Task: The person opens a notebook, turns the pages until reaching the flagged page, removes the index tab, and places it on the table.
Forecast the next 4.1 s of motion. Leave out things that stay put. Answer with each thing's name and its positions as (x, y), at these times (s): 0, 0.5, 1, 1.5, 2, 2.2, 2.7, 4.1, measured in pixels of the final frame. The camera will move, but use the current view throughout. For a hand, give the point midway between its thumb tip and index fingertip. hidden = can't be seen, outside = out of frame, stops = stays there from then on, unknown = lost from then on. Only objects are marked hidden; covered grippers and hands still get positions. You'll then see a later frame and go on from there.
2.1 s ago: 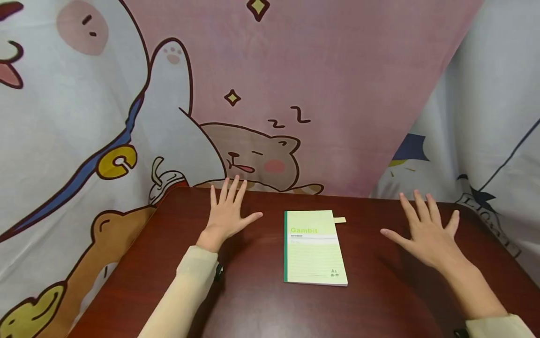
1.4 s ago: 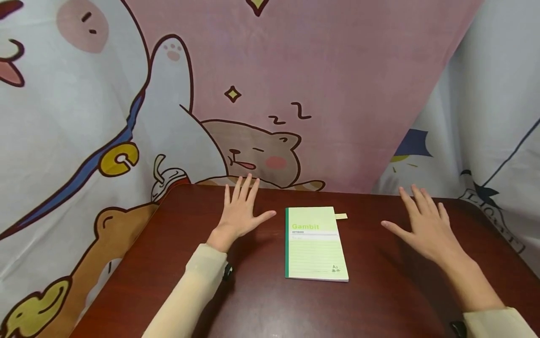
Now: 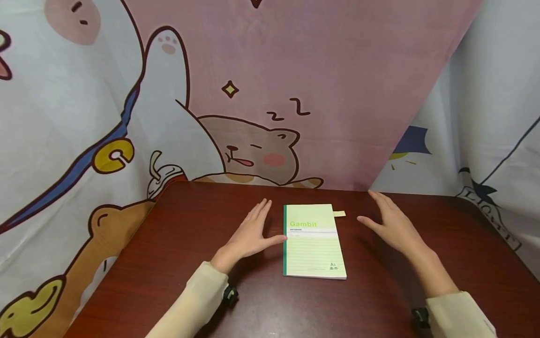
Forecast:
left hand: (284, 218) (289, 225) (293, 227) (294, 230) (294, 234) stops
right hand: (370, 204) (362, 205) (355, 208) (349, 210) (345, 215) (343, 217) stops

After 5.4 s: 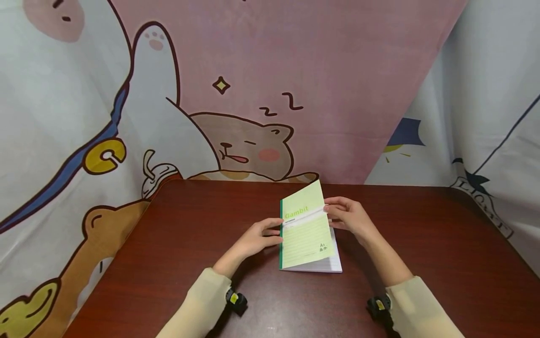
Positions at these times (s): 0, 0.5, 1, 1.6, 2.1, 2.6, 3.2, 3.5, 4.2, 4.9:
light green notebook: (308, 231) (308, 231) (307, 232) (305, 232) (304, 233) (304, 234) (301, 235) (301, 235) (297, 234) (294, 234)
left hand: (289, 229) (292, 234) (293, 236) (292, 236) (293, 237) (293, 235) (291, 222) (290, 220) (272, 222) (261, 223)
right hand: (330, 205) (326, 202) (321, 200) (313, 199) (307, 201) (303, 203) (296, 205) (294, 206) (311, 202) (330, 194)

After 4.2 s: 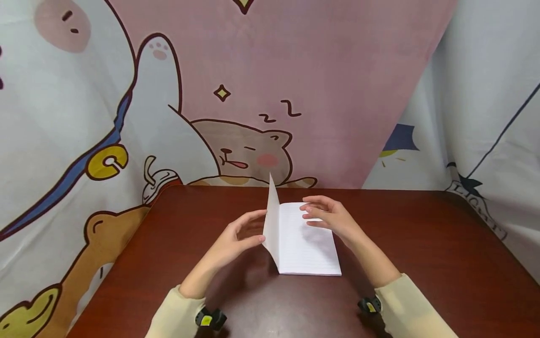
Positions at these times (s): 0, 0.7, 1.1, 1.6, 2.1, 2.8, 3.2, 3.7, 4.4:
light green notebook: (297, 237) (293, 236) (291, 235) (287, 235) (282, 235) (280, 236) (280, 237) (282, 237) (285, 237)
left hand: (272, 225) (261, 225) (257, 224) (246, 226) (237, 229) (232, 237) (232, 240) (235, 241) (238, 243)
right hand: (310, 205) (328, 198) (332, 196) (336, 196) (339, 199) (339, 205) (338, 207) (337, 210) (336, 214)

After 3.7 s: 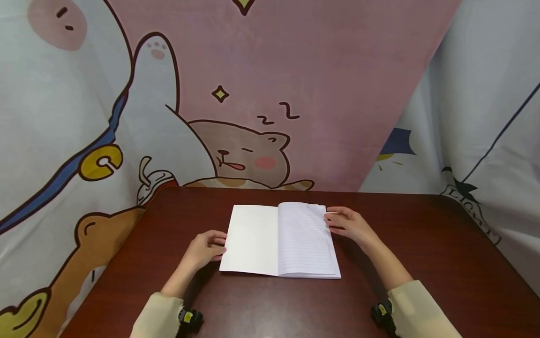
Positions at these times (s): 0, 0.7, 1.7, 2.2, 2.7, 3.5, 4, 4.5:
right hand: (335, 213) (333, 217) (331, 210) (329, 208) (326, 207) (318, 206) (312, 206) (305, 208)

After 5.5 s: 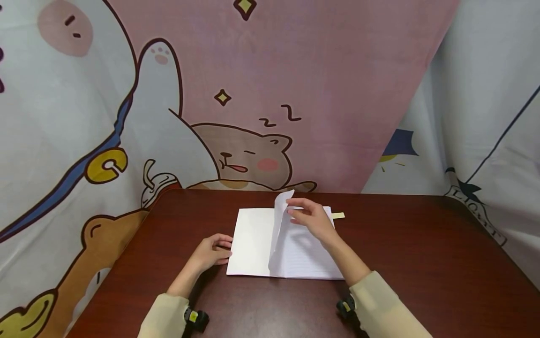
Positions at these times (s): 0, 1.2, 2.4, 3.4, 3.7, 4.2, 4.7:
right hand: (294, 207) (270, 209) (246, 226) (254, 210) (257, 206) (265, 204) (280, 201)

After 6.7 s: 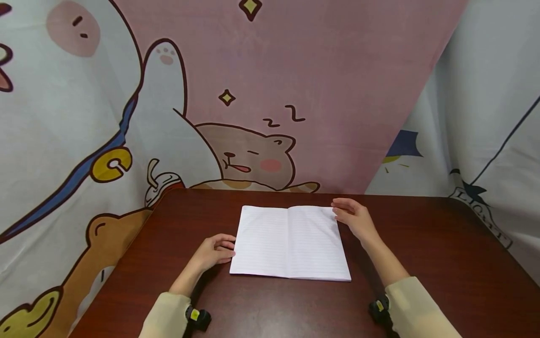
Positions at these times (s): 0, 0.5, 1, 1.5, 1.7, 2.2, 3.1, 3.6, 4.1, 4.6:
right hand: (340, 205) (346, 210) (343, 218) stops

